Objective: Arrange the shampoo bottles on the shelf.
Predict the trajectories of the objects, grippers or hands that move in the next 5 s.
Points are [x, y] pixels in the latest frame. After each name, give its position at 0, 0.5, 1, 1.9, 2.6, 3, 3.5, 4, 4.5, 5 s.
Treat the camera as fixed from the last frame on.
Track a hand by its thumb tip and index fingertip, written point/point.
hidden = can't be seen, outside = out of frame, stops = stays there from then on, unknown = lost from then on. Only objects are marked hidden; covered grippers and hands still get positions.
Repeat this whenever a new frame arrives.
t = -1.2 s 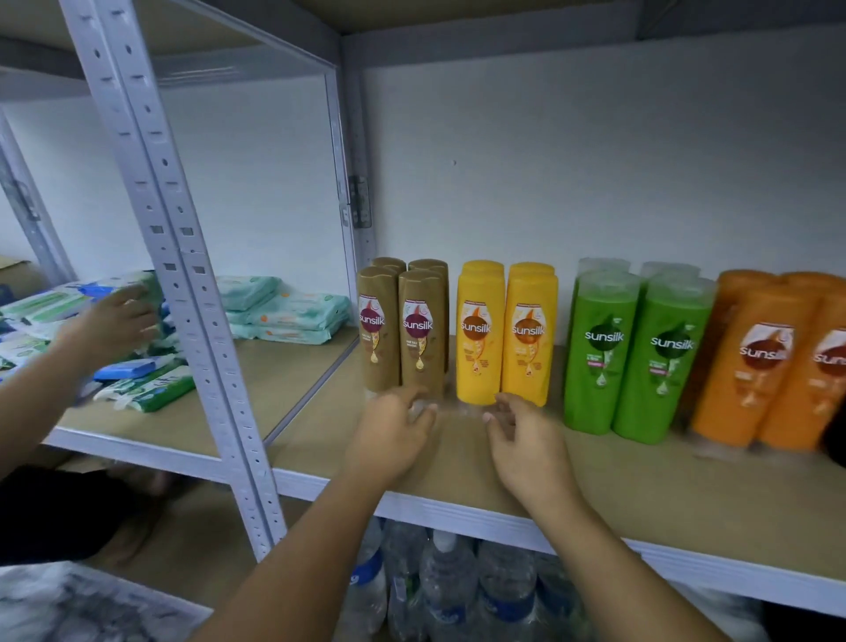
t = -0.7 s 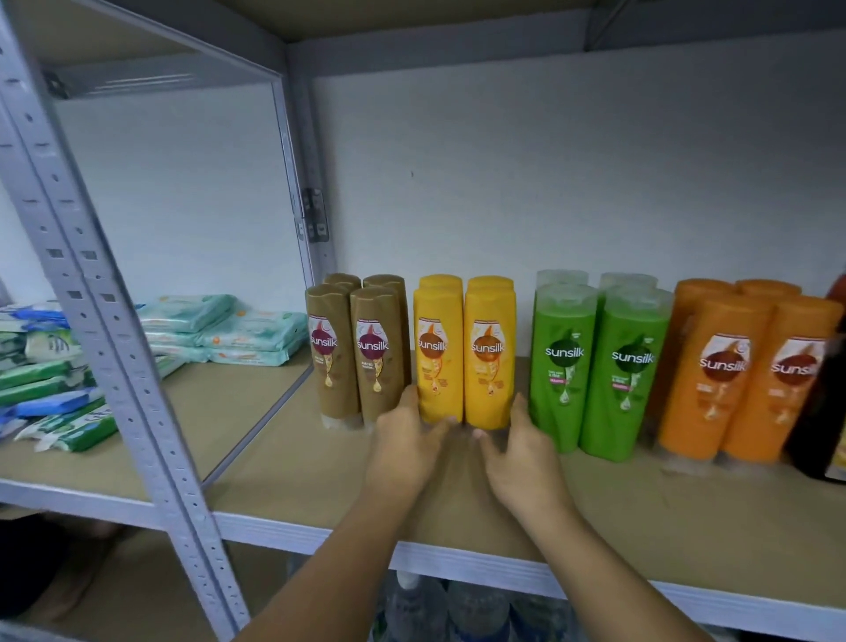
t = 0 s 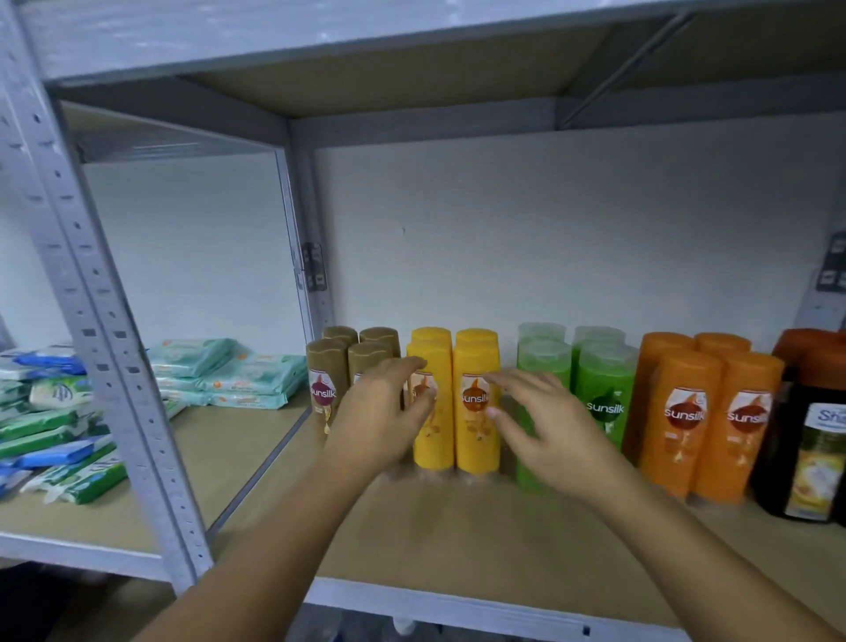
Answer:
green Sunsilk bottle: [542, 397] [542, 397] [542, 397] [542, 397] [546, 416] [534, 413] [539, 413] [553, 357] stops
green Sunsilk bottle: [604, 400] [604, 400] [604, 400] [604, 400] [602, 423] [589, 418] [596, 418] [613, 434] stops
orange Sunsilk bottle: [738, 428] [738, 428] [738, 428] [738, 428] [738, 428] [738, 428] [738, 428] [738, 428] [757, 430] [740, 435]
left hand: [432, 388]/[426, 361] [448, 328]/[446, 316] [453, 327]/[454, 317] [558, 335]/[557, 329] [560, 378]/[569, 342] [552, 374]/[562, 341] [550, 376]/[556, 337] [595, 368]/[601, 329] [712, 387]/[713, 334] [716, 391]/[718, 348]
right hand: [491, 409]/[483, 375] [462, 319]/[462, 308] [463, 327]/[466, 322] [575, 335]/[568, 330] [601, 382]/[588, 342] [590, 373]/[574, 338] [596, 370]/[581, 335] [689, 358]/[659, 325] [754, 387]/[733, 364] [745, 376]/[716, 344]

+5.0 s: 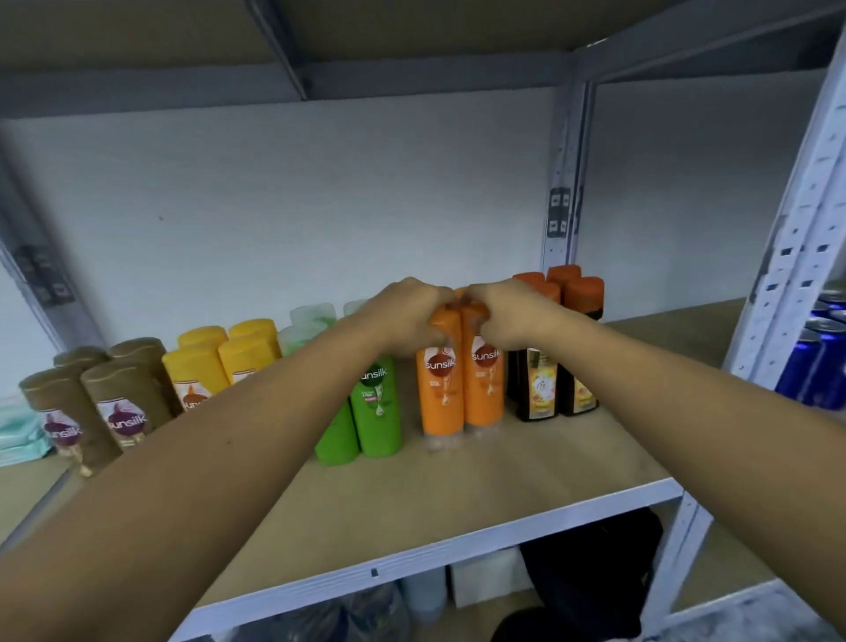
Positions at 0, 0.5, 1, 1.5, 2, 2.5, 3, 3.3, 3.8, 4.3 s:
black Shayla bottle with orange cap: [537, 375] [537, 375] [537, 375] [537, 355] stops
black Shayla bottle with orange cap: [579, 377] [579, 377] [579, 377] [583, 348] stops
black Shayla bottle with orange cap: [527, 283] [527, 283] [527, 283] [527, 283] [527, 283] [517, 326] [517, 326] [517, 329] [533, 334] [533, 334]
black Shayla bottle with orange cap: [563, 279] [563, 279] [563, 279] [563, 279] [563, 279] [559, 294] [557, 301] [558, 302] [567, 277] [567, 277]
left hand: [452, 340]/[455, 302] [448, 292]/[440, 279] [451, 299]/[442, 290] [551, 290]/[543, 273] [565, 304]/[556, 287] [550, 275]/[543, 262] [546, 277]/[539, 269] [542, 277]/[537, 267] [548, 261]/[547, 253] [557, 311]/[551, 296]
right hand: [473, 323]/[456, 298] [473, 280]/[466, 266] [460, 287]/[459, 286] [590, 287]/[570, 269] [580, 296]/[565, 270] [557, 268]/[555, 260] [551, 274]/[546, 267] [551, 273]/[544, 267] [564, 263]/[568, 243] [571, 295]/[567, 269]

